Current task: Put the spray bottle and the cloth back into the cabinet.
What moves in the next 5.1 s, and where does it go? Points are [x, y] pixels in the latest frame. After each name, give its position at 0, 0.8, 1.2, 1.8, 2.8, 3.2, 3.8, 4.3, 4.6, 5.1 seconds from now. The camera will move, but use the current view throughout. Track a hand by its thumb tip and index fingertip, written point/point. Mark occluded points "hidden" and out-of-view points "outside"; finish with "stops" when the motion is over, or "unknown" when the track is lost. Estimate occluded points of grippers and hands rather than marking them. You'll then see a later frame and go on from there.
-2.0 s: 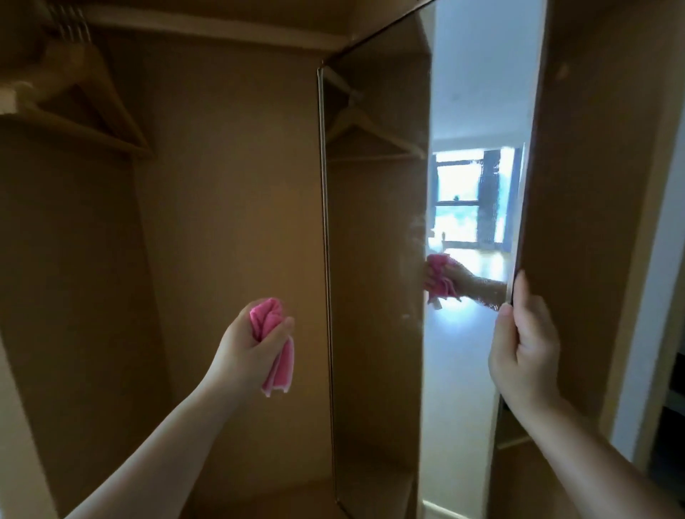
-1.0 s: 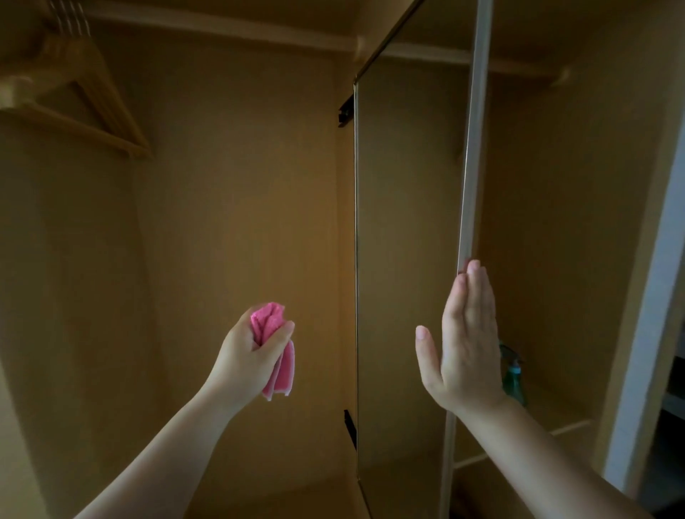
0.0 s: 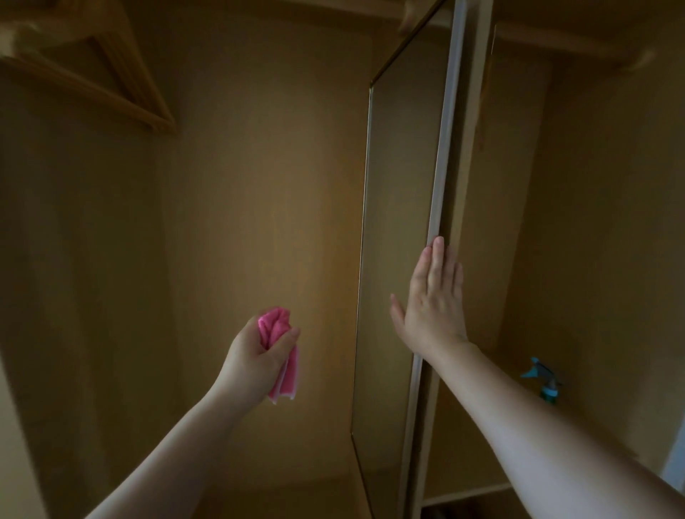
pink cloth: [279, 351] [288, 366] [392, 431] [617, 492] [524, 392] [529, 397] [550, 400] [505, 498] outside outside
green spray bottle: [547, 385] [547, 385] [547, 385] [547, 385] [547, 385] [557, 396] [589, 387] [588, 458] outside outside
metal-framed mirror panel: [394, 268] [414, 362] stops
left hand: [293, 327]/[285, 312] [310, 346]/[298, 322] [421, 416]/[403, 379] [639, 479]/[606, 445] [532, 377]/[519, 371] [533, 380]/[516, 375] [550, 384]/[539, 372] [504, 470]/[492, 453] outside outside
right hand: [390, 297]/[431, 247] [380, 336]/[389, 285] [396, 474]/[393, 428] [639, 510]/[640, 517] [564, 386]/[563, 375] [543, 392]/[541, 385] [557, 382]/[561, 372] [541, 453]/[540, 432] outside outside

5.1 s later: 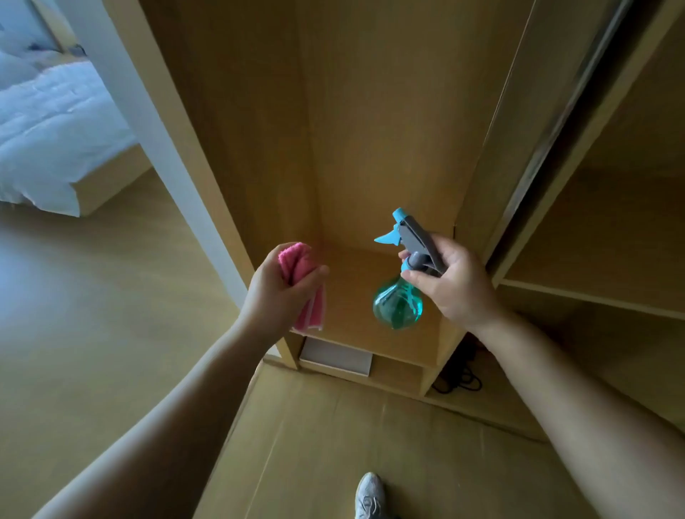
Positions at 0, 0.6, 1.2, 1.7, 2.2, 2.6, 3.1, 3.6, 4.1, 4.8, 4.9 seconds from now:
pink cloth: [303, 284] [291, 257] [311, 341] [332, 379] [340, 369] [341, 369] [341, 369] [340, 367] [336, 365] [336, 358] [336, 356]
green spray bottle: [405, 277] [363, 272] [361, 360] [376, 395] [394, 378] [397, 371] [398, 364] stops
left hand: [321, 269]/[312, 250] [308, 251]/[302, 232] [320, 345]/[321, 333] [339, 381]/[341, 372] [346, 370]/[345, 359] [348, 370]/[346, 358] [347, 370]/[346, 360] [345, 361]/[343, 359] [331, 372]/[340, 362] [319, 353]/[322, 340] [317, 349]/[322, 340]
right hand: [403, 271]/[401, 244] [358, 271]/[360, 248] [359, 363]/[362, 353] [373, 396]/[375, 394] [392, 376]/[395, 374] [394, 368]/[400, 362] [382, 391]/[395, 376] [367, 380]/[366, 373] [330, 379]/[338, 358] [349, 359]/[356, 350] [349, 355]/[354, 347]

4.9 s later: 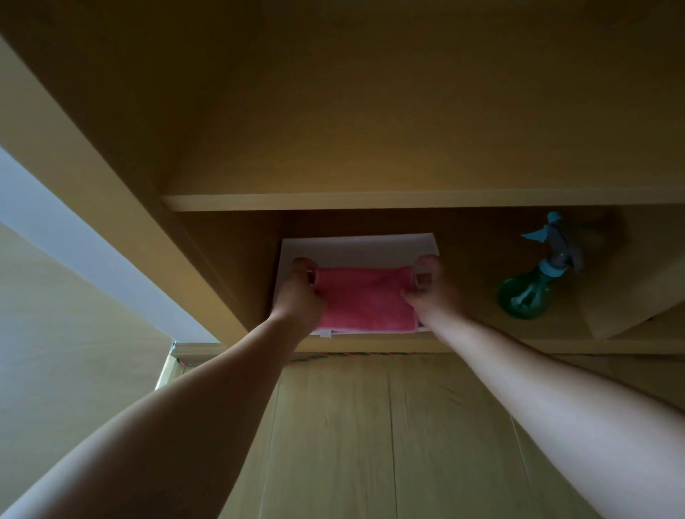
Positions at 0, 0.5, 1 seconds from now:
left hand: [311, 294]/[318, 267] [335, 311]/[340, 283] [331, 309]/[332, 282]
right hand: [401, 288]/[408, 264] [388, 306]/[378, 281] [381, 309]/[384, 279]

